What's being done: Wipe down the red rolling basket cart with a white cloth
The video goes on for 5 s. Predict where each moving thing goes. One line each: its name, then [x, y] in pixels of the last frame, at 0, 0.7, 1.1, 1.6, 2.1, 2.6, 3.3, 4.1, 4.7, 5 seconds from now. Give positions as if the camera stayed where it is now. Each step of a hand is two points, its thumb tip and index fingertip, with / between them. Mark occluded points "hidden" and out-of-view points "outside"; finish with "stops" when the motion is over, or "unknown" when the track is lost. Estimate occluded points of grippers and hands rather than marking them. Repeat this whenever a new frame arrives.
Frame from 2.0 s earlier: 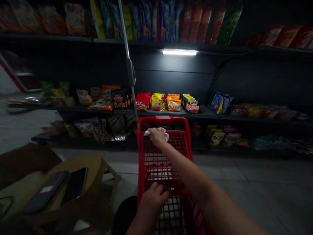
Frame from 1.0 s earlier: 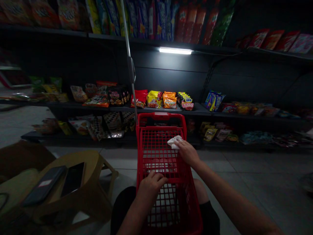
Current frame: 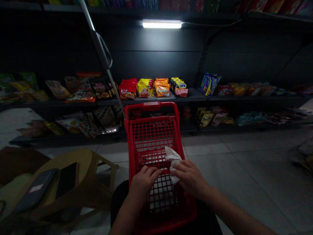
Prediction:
white cloth: [173, 162] [167, 157] [139, 153] [132, 155] [127, 139] [134, 131] [135, 165] [162, 175] [159, 181] [183, 177]
left hand: [152, 177]/[161, 171] [153, 176]/[161, 170] [153, 175]/[160, 170] [155, 177]/[160, 172] [155, 176]/[161, 170] [156, 177]/[160, 171] [155, 178]/[160, 172] [155, 178]/[158, 175] stops
right hand: [178, 175]/[171, 173] [168, 165]/[163, 162] [137, 169]/[130, 166] [124, 161]/[122, 157] [123, 142]/[123, 138] [131, 128]/[131, 124] [137, 166]/[134, 166] [165, 179]/[164, 177] [160, 180]/[159, 180] [182, 173]/[180, 175]

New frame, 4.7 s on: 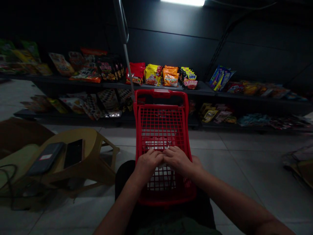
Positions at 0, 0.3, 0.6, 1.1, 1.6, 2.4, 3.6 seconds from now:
white cloth: [163, 163] [187, 162] [172, 160] [171, 154] [170, 126] [181, 128] [179, 140]
left hand: [159, 161]/[161, 160] [158, 160]/[162, 159] [159, 161]/[161, 160] [160, 160]/[162, 159] [158, 160]/[162, 160] [158, 163]/[165, 159] [142, 140]/[135, 128]
right hand: [165, 162]/[164, 162] [186, 159]/[184, 160] [169, 159]/[166, 159] [167, 150]/[167, 147] [170, 126]/[170, 122] [185, 129]/[182, 126] [183, 140]/[180, 139]

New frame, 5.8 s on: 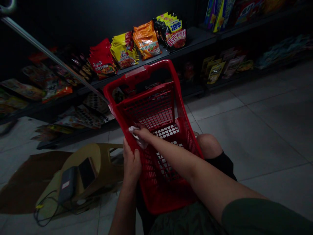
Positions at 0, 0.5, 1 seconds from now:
left hand: [137, 149]/[124, 138] [126, 131]/[112, 121] [126, 134]/[113, 122]

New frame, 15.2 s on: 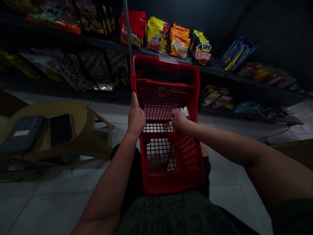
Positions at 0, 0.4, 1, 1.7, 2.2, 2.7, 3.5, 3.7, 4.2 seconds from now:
white cloth: hidden [181, 162] [162, 163] hidden hidden [165, 162] [173, 158] [158, 160] [156, 156]
red rolling basket cart: [166, 127] [166, 124] [169, 113] stops
left hand: [141, 109]/[136, 91] [142, 108]/[138, 91] [155, 113]/[151, 97] [156, 147]/[162, 133] [155, 146]/[161, 132] [155, 143]/[154, 128] stops

